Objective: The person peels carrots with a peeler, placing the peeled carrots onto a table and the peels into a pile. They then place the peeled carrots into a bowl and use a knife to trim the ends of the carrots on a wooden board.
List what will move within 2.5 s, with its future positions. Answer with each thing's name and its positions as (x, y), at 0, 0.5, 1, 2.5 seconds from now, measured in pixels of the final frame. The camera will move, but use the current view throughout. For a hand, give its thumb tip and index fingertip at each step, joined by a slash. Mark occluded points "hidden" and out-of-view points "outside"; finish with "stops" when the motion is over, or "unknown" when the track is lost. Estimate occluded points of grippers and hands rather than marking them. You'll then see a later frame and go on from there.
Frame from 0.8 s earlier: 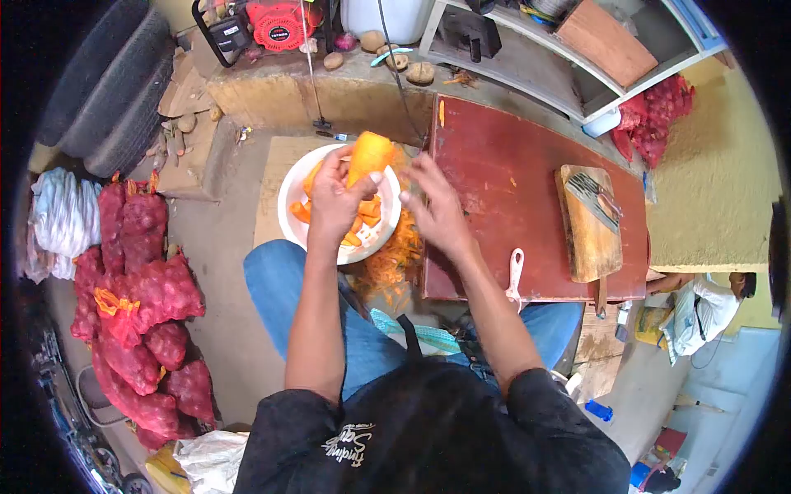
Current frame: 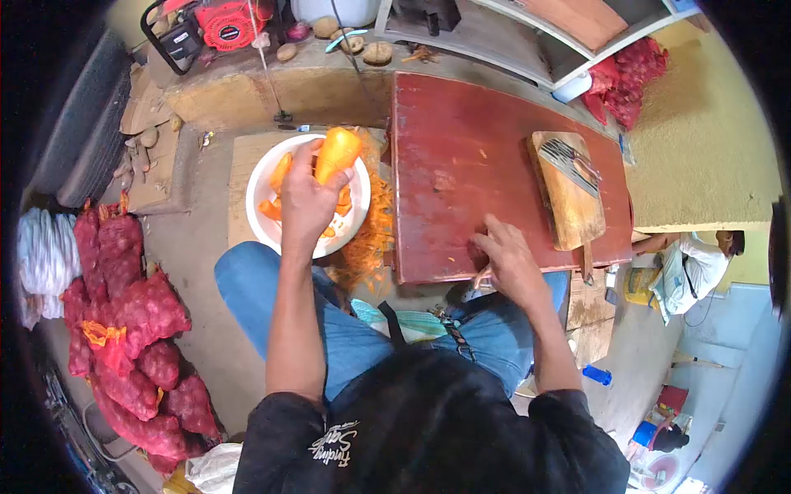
large peeled carrot: (337, 154) (407, 187) (424, 188) (401, 165)
pale pink peeler: (481, 277) (532, 235) (596, 233) (464, 283)
wooden cutting board: (569, 193) (569, 193) (566, 193) (455, 199)
patterned knife with brown handle: (571, 165) (571, 165) (572, 165) (455, 157)
left hand: (347, 169)/(328, 141) (413, 206)/(403, 172) (430, 206)/(418, 171) (410, 180)/(393, 151)
right hand: (483, 263)/(475, 238) (537, 258)/(535, 241) (586, 239)/(589, 235) (470, 293)/(478, 279)

